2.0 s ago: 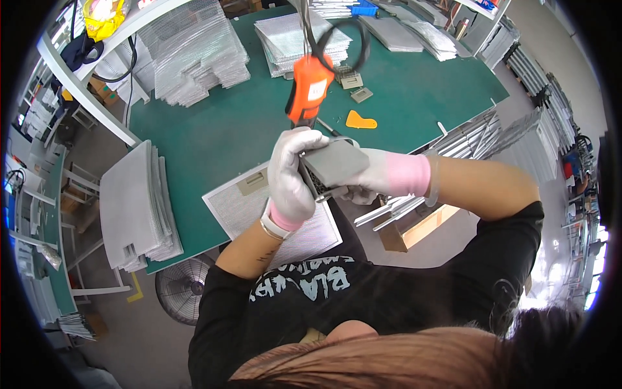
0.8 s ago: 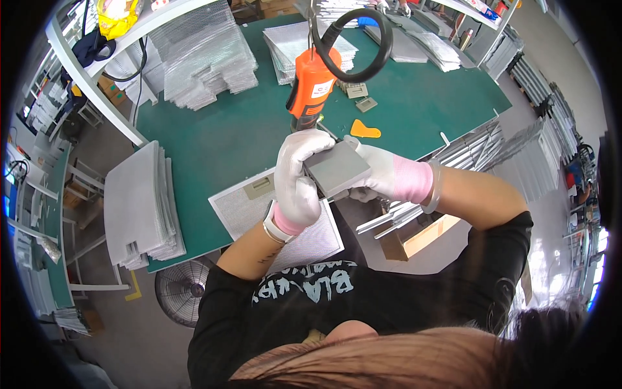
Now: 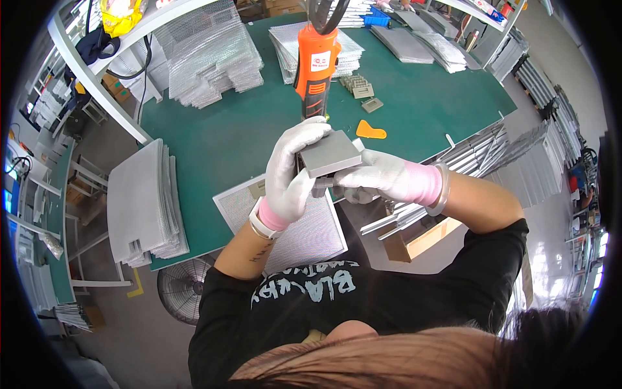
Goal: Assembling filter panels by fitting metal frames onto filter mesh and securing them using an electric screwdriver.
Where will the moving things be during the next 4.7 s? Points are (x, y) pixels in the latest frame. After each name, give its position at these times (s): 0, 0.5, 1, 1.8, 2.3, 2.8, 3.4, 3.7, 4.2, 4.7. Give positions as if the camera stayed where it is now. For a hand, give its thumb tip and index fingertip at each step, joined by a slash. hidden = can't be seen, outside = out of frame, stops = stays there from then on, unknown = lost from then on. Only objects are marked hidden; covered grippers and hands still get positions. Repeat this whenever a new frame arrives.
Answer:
orange electric screwdriver with gray screw feeder: (316, 86) (319, 81) (324, 78) (323, 75) (333, 74) (346, 69) (345, 63) (346, 63) (340, 67) (330, 65)
white tape strip: (358, 145) (360, 144) (371, 142) (345, 168) (344, 172) (336, 171) (346, 157) (343, 164) (340, 151) hidden
left hand: (312, 165)/(320, 136) (318, 177)/(326, 142) (306, 176)/(323, 141) (277, 160)/(302, 128) (261, 155)/(297, 131) (252, 140)/(284, 125) (286, 157)/(301, 118) (272, 157)/(301, 134) (306, 159)/(311, 112) (335, 153)/(310, 102)
right hand: (339, 177)/(332, 182) (343, 180)/(333, 181) (341, 182)/(322, 166) (358, 185)/(353, 184) (381, 190)/(367, 192) (369, 191)/(357, 192) (378, 173)/(368, 177) (383, 179)/(373, 186) (364, 143)/(354, 153) (318, 126)/(340, 136)

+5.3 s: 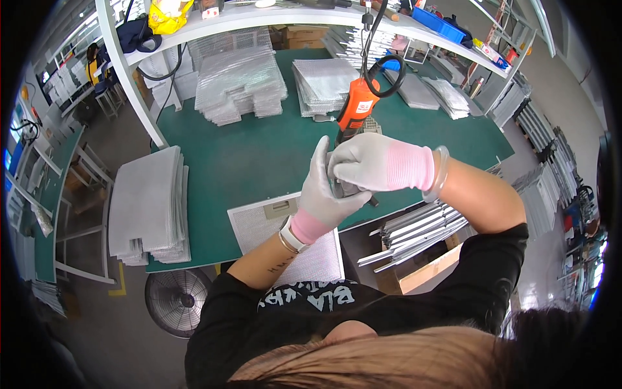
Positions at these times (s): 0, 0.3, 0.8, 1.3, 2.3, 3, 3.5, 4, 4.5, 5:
orange electric screwdriver with gray screw feeder: (354, 119) (351, 119) (342, 119) (358, 103) (367, 84) (322, 123) (325, 123) (318, 167) (316, 164) (354, 65)
white tape strip: hidden hidden hidden (332, 164) (349, 73) (268, 156) (266, 158) (277, 185) (282, 194) hidden
framed mesh filter panel: (291, 243) (291, 243) (291, 243) (291, 243) (308, 263) (302, 270) (304, 269) (308, 268) (312, 264) (279, 242)
left hand: (366, 194)/(323, 137) (374, 195)/(326, 139) (367, 190)/(321, 142) (305, 170)/(324, 140) (301, 250)/(287, 251) (305, 262)/(296, 254) (307, 259)/(301, 246) (308, 259)/(305, 247) (311, 258)/(310, 242) (269, 205)/(259, 203)
right hand: (341, 171)/(341, 177) (346, 179)/(338, 177) (343, 165)/(345, 154) (362, 124)/(326, 91) (389, 47)/(361, 38) (333, 93)/(295, 93) (337, 99)/(302, 94) (322, 160)/(305, 146) (321, 169)/(298, 156) (352, 23)/(353, 19)

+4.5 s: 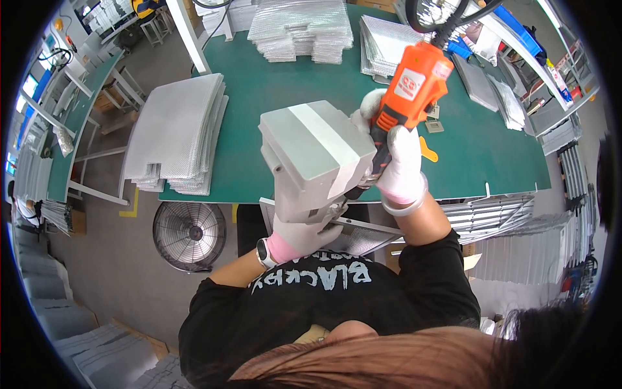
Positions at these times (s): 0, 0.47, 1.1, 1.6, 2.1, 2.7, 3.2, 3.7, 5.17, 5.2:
orange electric screwdriver with gray screw feeder: (392, 121) (444, 29) outside stops
framed mesh filter panel: (338, 230) (310, 198) (306, 152) (454, 156) (470, 160) (464, 156) stops
notched gray mesh sheet: (171, 126) (171, 126) (171, 126) (171, 126) (171, 126) (281, 132) (314, 149) stops
notched silver mesh sheet: hidden hidden hidden hidden hidden (300, 12) (300, 12) (299, 6) (312, 134) (313, 134)
left hand: (339, 223)/(343, 206) (309, 154)/(299, 150) (333, 94)/(315, 87) (193, 158)/(165, 142) (162, 154)/(148, 148) (269, 198)/(250, 170) (301, 184)/(293, 154) (302, 178)/(289, 149) (283, 181)/(261, 159) (283, 182)/(260, 159)
right hand: (391, 129)/(364, 107) outside (409, 95)/(413, 46) (485, 209)/(492, 200) (479, 197)/(482, 197) (469, 197)/(475, 201) (359, 45)/(369, 37) outside (347, 169)/(357, 151) (347, 169)/(357, 151)

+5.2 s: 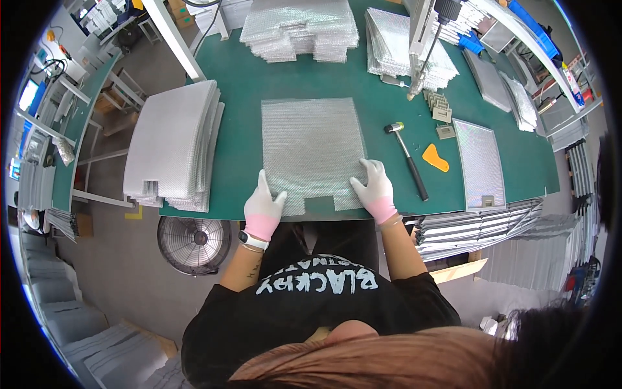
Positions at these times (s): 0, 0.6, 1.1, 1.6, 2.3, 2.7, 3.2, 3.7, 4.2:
notched open-weave silver mesh sheet: hidden (402, 39) (402, 39) (450, 35) (424, 46) (444, 33) (310, 86) (299, 113) (316, 149)
left hand: (285, 193)/(260, 170) (284, 193)/(258, 171) (281, 196)/(279, 172) (295, 183)/(294, 165) (274, 212)/(269, 186) (284, 210)/(279, 184) (310, 152)/(306, 128) (275, 186)/(275, 166) (281, 187)/(258, 159)
right hand: (352, 179)/(363, 160) (351, 180)/(361, 160) (375, 118)/(381, 114) (423, 60)/(427, 61) (409, 59)/(426, 58) (446, 49)/(466, 53) (342, 195)/(380, 141) (331, 191)/(323, 197) (360, 184)/(382, 150)

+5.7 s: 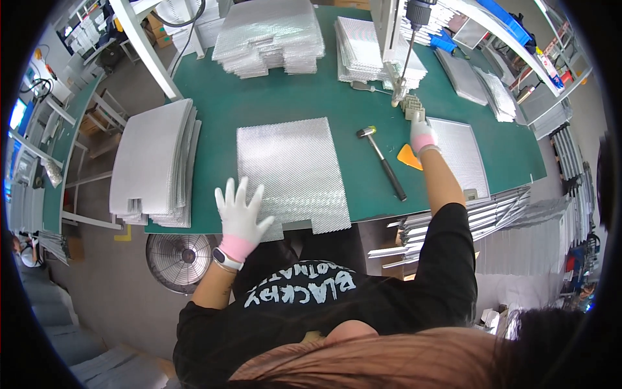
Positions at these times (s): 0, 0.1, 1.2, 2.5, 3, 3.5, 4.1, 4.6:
notched open-weave silver mesh sheet: (291, 173) (290, 173) (292, 178) (300, 180) (300, 197) (301, 197) (293, 164) (293, 164)
gray-beige plastic latch: hidden hidden (301, 242) (317, 236) (330, 244) (328, 245) (295, 202) (295, 202)
long bendable metal frame strip: hidden hidden hidden hidden hidden hidden (443, 245) (367, 245)
left hand: (271, 220)/(263, 190) (275, 232)/(268, 206) (295, 239)/(300, 246) (313, 216)/(321, 188) (324, 232)/(327, 204) (324, 234)/(327, 206) (310, 265)/(321, 252) (180, 218)/(200, 221)
right hand: (417, 130)/(420, 117) (424, 128)/(427, 114) (325, 227)/(320, 232) (324, 232)/(311, 237) (335, 231)/(333, 228) (333, 229)/(331, 225) (372, 249)/(368, 245) (370, 242)/(348, 236)

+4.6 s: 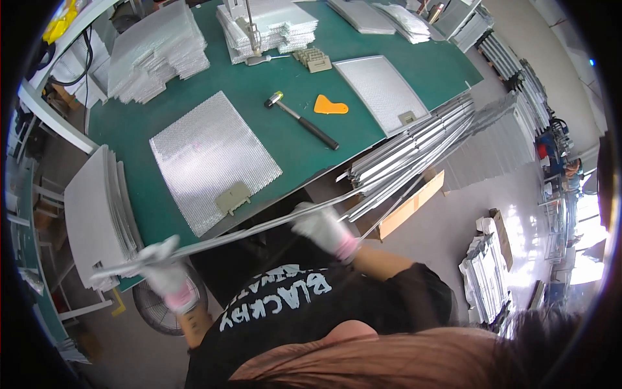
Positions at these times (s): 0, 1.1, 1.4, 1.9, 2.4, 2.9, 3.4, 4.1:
notched open-weave silver mesh sheet: (214, 160) (220, 176) (200, 145) (198, 144) (197, 154) (197, 155) (193, 133) (102, 93)
gray-beige plastic latch: (232, 197) (224, 224) (210, 186) (208, 182) (212, 191) (217, 189) (223, 189) (161, 205)
long bendable metal frame strip: (316, 209) (321, 252) (312, 247) (312, 245) (316, 235) (315, 233) (313, 236) (266, 226)
left hand: (134, 262)/(151, 256) (263, 212)/(273, 202) (246, 162)/(255, 158) (246, 155)/(257, 153) (248, 206)/(258, 188) (169, 216)/(167, 205) (166, 221)/(144, 205) (106, 265)/(102, 254)
right hand: (321, 204)/(297, 208) (276, 181)/(270, 176) (281, 192)/(275, 171) (278, 191)/(270, 172) (248, 161)/(257, 164) (254, 157)/(260, 159) (275, 157)/(276, 157) (226, 138)/(250, 145)

